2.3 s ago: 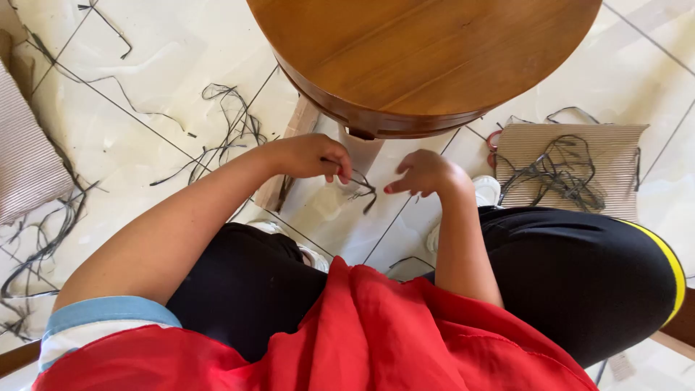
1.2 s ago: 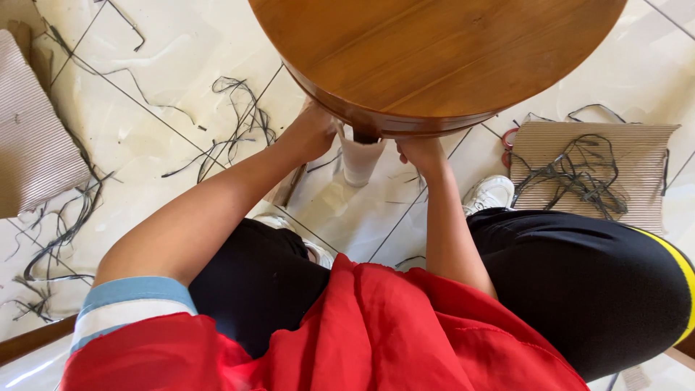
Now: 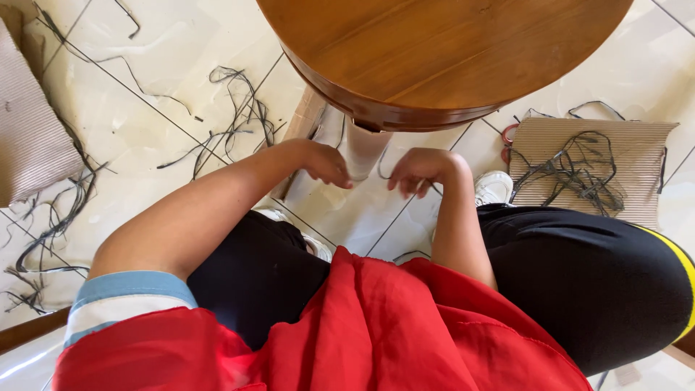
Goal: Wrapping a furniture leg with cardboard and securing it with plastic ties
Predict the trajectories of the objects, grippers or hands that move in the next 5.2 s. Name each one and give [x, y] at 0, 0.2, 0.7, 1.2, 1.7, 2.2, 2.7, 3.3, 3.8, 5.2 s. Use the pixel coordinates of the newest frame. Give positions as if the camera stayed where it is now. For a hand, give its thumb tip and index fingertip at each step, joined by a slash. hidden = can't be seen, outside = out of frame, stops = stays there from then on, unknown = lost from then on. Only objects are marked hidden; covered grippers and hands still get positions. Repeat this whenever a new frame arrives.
short black plastic tie: [326, 180] [327, 187] [331, 203] [288, 168] [223, 230] hidden hidden hidden hidden hidden
thin dark plastic tie: [386, 168] [425, 193] [336, 143] [336, 143] [336, 143] [303, 170] [233, 161] [274, 165] [209, 140] [461, 206]
long grey-black plastic tie: [244, 122] [244, 122] [244, 122] [244, 122] [244, 122] [244, 122] [244, 122] [154, 134] [168, 145] [441, 150]
left hand: [349, 187]/[343, 179] [385, 181]/[383, 167] [313, 170]/[317, 176] [259, 162]/[250, 163] [254, 226]/[258, 227] [250, 250]/[245, 242] [277, 200]/[281, 192] [280, 199]/[285, 192] [264, 164]/[269, 170] [356, 174]/[359, 180]
right hand: [394, 185]/[392, 190] [379, 183]/[377, 187] [380, 173]/[381, 185] [373, 216]/[380, 215] [353, 198]/[349, 176] [347, 211]/[350, 211] [296, 189]/[293, 183] [307, 199]/[307, 198] [283, 162]/[285, 164] [489, 126]/[507, 134]

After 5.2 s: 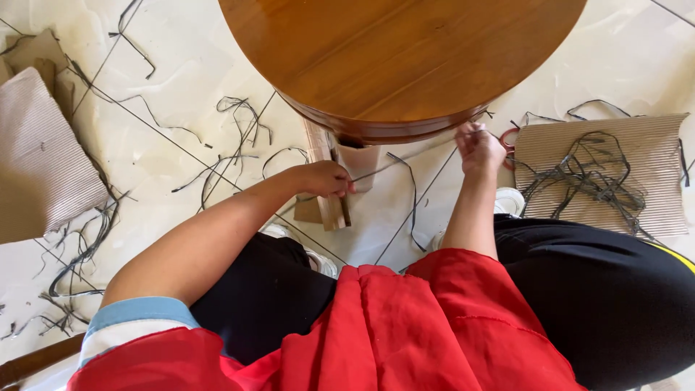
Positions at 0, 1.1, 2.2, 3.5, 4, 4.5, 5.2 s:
long grey-black plastic tie: [407, 155] [367, 175] [356, 173] [385, 117] [334, 143] [423, 110] [319, 163]
left hand: [343, 185]/[348, 191] [358, 191]/[365, 191] [351, 172]/[354, 184] [398, 189]/[419, 174] [393, 231]/[410, 140] [360, 125]/[366, 151] [361, 197]/[367, 194]
right hand: [479, 125]/[500, 130] [386, 176]/[372, 176] [378, 186]/[360, 177] [403, 104]/[386, 85] [355, 166]/[350, 167] [490, 98]/[505, 63] [325, 258]/[288, 135]

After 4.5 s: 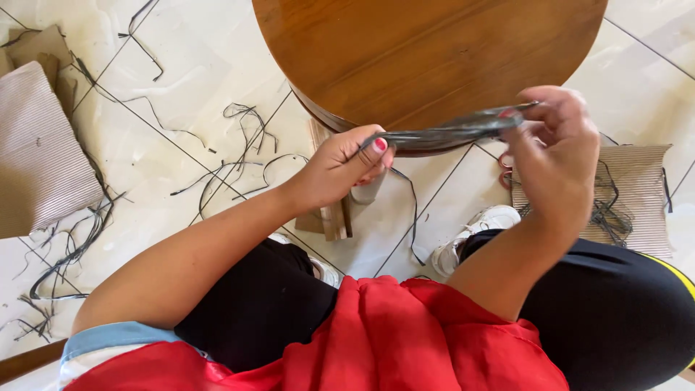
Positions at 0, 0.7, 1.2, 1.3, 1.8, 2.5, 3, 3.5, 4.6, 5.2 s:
long grey-black plastic tie: [445, 133] [345, 178] [354, 146] [359, 134] [411, 143] [297, 54] [449, 75] [388, 12] [433, 60] [425, 79]
left hand: [383, 142]/[385, 168] [375, 212]/[382, 210] [347, 136]/[357, 171] [334, 121]/[353, 148] [357, 142]/[360, 156] [400, 171]/[399, 89] [320, 104]/[341, 116] [337, 102]/[344, 102] [353, 162]/[366, 156] [359, 154]/[347, 164]
right hand: [506, 126]/[524, 95] [343, 272]/[317, 147] [338, 202]/[344, 187] [345, 179]/[349, 179] [467, 154]/[471, 178] [336, 66]/[336, 76] outside [375, 127]/[357, 95] [432, 181]/[429, 155] [385, 219]/[380, 215]

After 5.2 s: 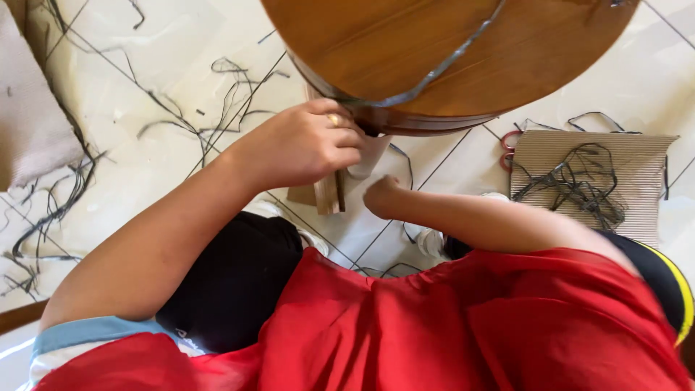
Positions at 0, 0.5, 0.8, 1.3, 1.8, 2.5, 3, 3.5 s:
folded brown cardboard roll: [329, 187] [330, 190] [342, 190] [350, 181] [352, 195] [323, 154] [295, 149] [295, 149]
long grey-black plastic tie: [445, 65] [424, 53] [422, 30] [422, 30] [422, 30] hidden hidden hidden
left hand: [360, 147]/[345, 155] [335, 146]/[335, 163] [336, 150]/[343, 164] [350, 153]/[363, 166] [364, 198]/[365, 178] [324, 145]/[321, 114] [369, 197]/[383, 193] [418, 235]/[381, 239]
right hand: [380, 202]/[376, 197] [349, 212]/[344, 206] [332, 218]/[361, 206] [349, 199]/[328, 181] [390, 188]/[395, 182] [427, 185]/[427, 175] [466, 176]/[477, 153] [612, 256]/[610, 245]

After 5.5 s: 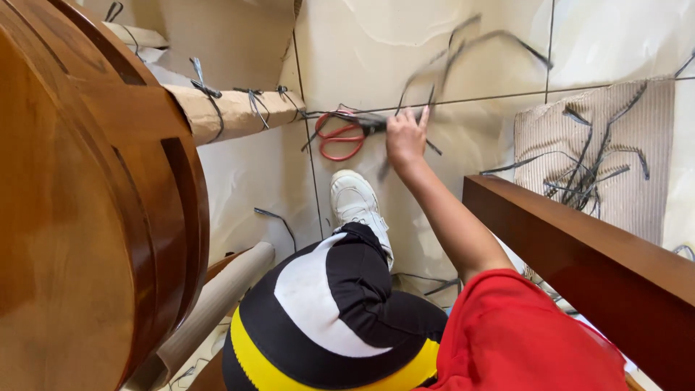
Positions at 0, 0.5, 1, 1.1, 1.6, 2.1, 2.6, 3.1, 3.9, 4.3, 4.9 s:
pale corrugated cardboard sleeve: [212, 310] [212, 310] [212, 310] [212, 310] [212, 310] [212, 310] [212, 310] [212, 310] [212, 310] [212, 310] [156, 306]
dark plastic tie strands: [429, 81] [393, 115] [422, 88] [399, 95] outside [221, 301] [278, 212] [270, 217] [302, 210] [261, 206] [252, 207]
right hand: [394, 126]/[388, 116] [402, 114]/[402, 106] [398, 106]/[406, 111] [378, 107]/[381, 111] outside [236, 321]/[249, 314] [323, 181]/[333, 165] [305, 210]/[312, 199] [326, 208]/[330, 203] [229, 237]/[246, 248] [241, 151]/[251, 155]

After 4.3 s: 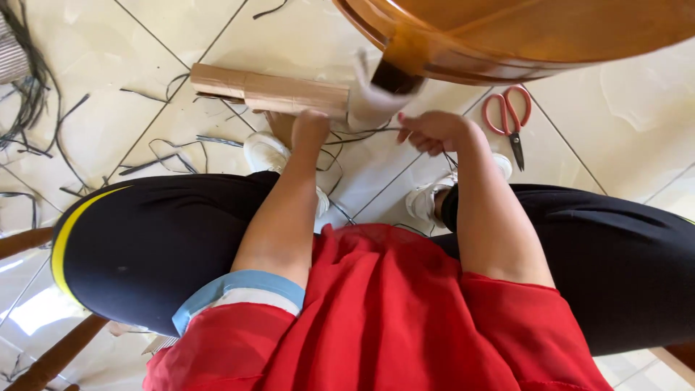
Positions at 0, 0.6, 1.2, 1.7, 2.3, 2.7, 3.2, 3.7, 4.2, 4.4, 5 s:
pale corrugated cardboard sleeve: [377, 105] [394, 95] [399, 106] [414, 100] [423, 87] stops
dark plastic tie strands: [364, 133] [384, 127] [418, 129] [417, 114] [430, 99] [422, 103] [422, 121] [433, 110] [432, 109] [436, 107] [426, 103]
left hand: [321, 119]/[321, 121] [366, 80]/[377, 39] [371, 42]/[367, 26] [370, 49]/[374, 33] [386, 96]/[392, 93] [387, 103]/[396, 100] [416, 110]/[414, 112] [423, 113]/[419, 111] [427, 111]/[422, 108] [425, 112]/[422, 109] [427, 114]/[421, 114]
right hand: [402, 122]/[397, 141] [433, 96]/[433, 104] [395, 122]/[407, 88] [407, 108]/[438, 101] [416, 100]/[449, 119] [433, 98]/[440, 103] [441, 124]/[434, 136] [449, 128]/[437, 143] [445, 118]/[440, 112] [439, 117]/[438, 100] [425, 105]/[435, 106]

